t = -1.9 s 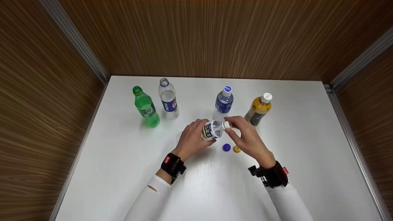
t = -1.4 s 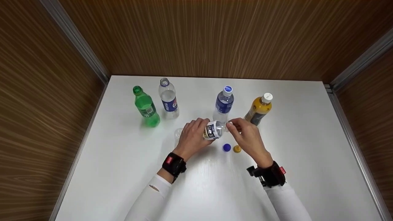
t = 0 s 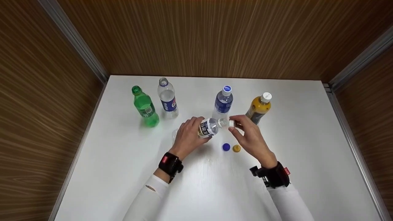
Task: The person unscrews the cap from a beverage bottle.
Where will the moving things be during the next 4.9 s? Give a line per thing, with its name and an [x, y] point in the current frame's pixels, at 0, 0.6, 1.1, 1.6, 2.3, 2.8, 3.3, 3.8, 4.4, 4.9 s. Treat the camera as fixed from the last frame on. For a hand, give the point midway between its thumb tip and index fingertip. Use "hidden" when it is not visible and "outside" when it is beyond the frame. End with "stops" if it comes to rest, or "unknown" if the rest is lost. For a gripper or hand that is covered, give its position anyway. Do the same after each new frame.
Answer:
clear bottle with black and white label: [200, 130] [199, 127] [199, 126] [198, 126] [199, 126] [198, 117] [195, 106] stops
white bottle cap: [232, 123] [242, 136] [247, 144] [245, 147] stops
left hand: [211, 127] [210, 124] [210, 123] [209, 123] [209, 123] [207, 113] [199, 101] [200, 99] [200, 100] [197, 107]
right hand: [233, 123] [242, 136] [249, 143] [248, 147] [248, 148] [248, 141] stops

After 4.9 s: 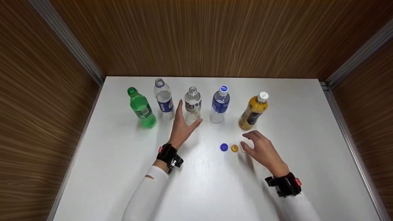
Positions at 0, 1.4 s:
left hand: [194, 107] [184, 125]
right hand: [245, 138] [231, 105]

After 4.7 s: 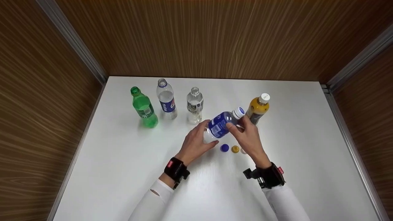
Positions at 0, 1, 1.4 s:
clear bottle with blue label: [220, 125] [214, 131] [211, 133]
white bottle cap with blue top: [239, 112] [237, 118] [233, 121]

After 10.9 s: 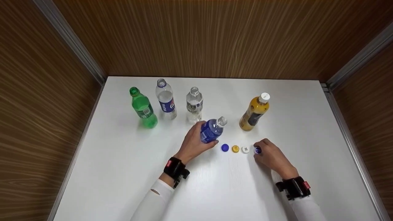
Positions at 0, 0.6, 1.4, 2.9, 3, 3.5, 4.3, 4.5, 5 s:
clear bottle with blue label: [207, 134] [211, 128] [218, 112] stops
left hand: [215, 130] [219, 125] [224, 110] [222, 111] [222, 113] [215, 121] [194, 127] [190, 127] [187, 125]
right hand: [259, 149] [262, 142] [271, 131] [268, 130] [269, 130] [270, 126] [271, 111] [268, 106] [262, 101]

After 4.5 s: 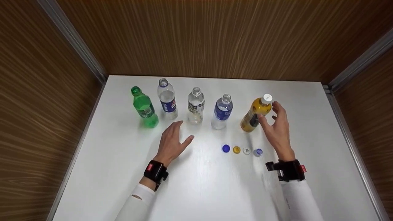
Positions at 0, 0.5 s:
right hand: [270, 107] [264, 102]

